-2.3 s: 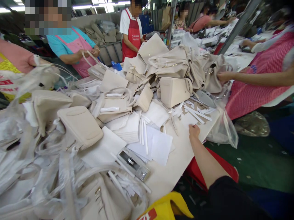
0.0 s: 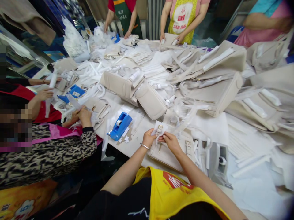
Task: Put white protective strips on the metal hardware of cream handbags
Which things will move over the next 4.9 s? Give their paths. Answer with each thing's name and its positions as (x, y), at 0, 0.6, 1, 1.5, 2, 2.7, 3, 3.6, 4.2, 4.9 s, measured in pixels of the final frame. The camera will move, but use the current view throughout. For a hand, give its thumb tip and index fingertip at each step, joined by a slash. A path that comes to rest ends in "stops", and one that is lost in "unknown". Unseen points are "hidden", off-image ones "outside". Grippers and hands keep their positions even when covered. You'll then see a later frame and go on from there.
white protective wrap strip: (159, 130) (163, 131) (162, 132) (164, 131) (163, 130) (165, 133) (166, 135) (163, 133) (165, 131) (164, 131)
left hand: (159, 136)/(159, 131) (162, 136)/(164, 134) (163, 138)/(163, 133) (163, 138)/(162, 131) (162, 136)/(161, 130) (162, 137)/(165, 132) (164, 141)/(168, 135) (163, 137)/(162, 132) (166, 136)/(164, 133) (164, 134)/(164, 129)
right hand: (162, 135)/(160, 135) (162, 132)/(163, 132) (162, 131)/(165, 134) (165, 131)/(166, 132) (164, 129)/(164, 130) (166, 132)/(167, 133) (167, 134)/(169, 135) (165, 132)/(165, 134) (167, 134)/(166, 135) (169, 133)/(167, 134)

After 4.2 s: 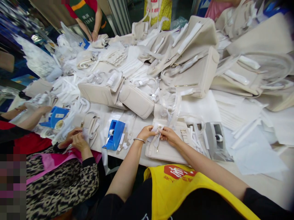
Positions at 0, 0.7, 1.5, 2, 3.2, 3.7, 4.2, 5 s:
left hand: (158, 134)/(157, 130) (157, 132)/(156, 126) (155, 132)/(155, 128) (159, 135)/(158, 129) (174, 132)/(178, 125) unknown

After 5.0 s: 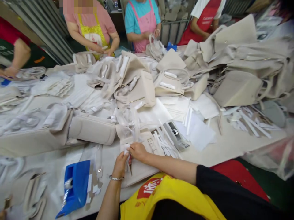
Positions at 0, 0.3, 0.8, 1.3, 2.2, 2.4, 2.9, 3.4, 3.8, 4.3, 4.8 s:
white protective wrap strip: (127, 150) (128, 150) (129, 152) (131, 153) (128, 153) (129, 153) (130, 154) (130, 155) (125, 160) (121, 169) (120, 168)
cream handbag with buckle straps: (139, 159) (139, 159) (145, 157) (146, 156) (140, 160) (140, 161) (139, 161) (140, 162) (138, 164) (136, 165) (139, 165)
left hand: (129, 153)/(129, 155) (131, 154)/(130, 157) (132, 153)/(131, 157) (133, 153)/(131, 155) (131, 157)/(132, 160) (131, 158)/(132, 159) (133, 160)/(129, 153) (130, 160)/(129, 155) (125, 160)/(127, 158) (119, 163)/(122, 162) (120, 161)/(124, 164)
right hand: (128, 149)/(130, 152) (135, 151)/(135, 151) (185, 141)/(185, 142) (195, 151)/(194, 152) (130, 155)/(133, 159) (131, 153)/(134, 157) (133, 153)/(136, 157) (133, 156)/(134, 155) (128, 157)/(131, 154) (123, 158)/(128, 158) (122, 162)/(123, 160)

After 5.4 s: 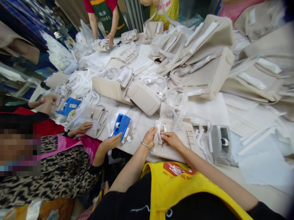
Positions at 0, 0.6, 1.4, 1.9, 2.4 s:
left hand: (157, 128)/(160, 129) (155, 132)/(156, 129) (154, 142)/(156, 137) (160, 145)/(160, 138) (153, 140)/(154, 136)

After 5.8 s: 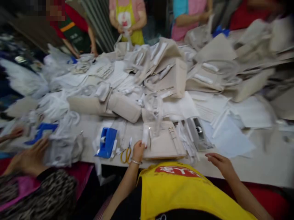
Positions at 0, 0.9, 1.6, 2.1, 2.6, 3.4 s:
cream handbag with buckle straps: hidden (156, 145) (155, 147) (154, 146) (156, 144) (161, 141)
right hand: (206, 157)/(204, 156) (143, 144)/(146, 147) (143, 146)/(142, 146) (141, 145)/(138, 145) (143, 146)/(143, 146) (168, 135)/(166, 132)

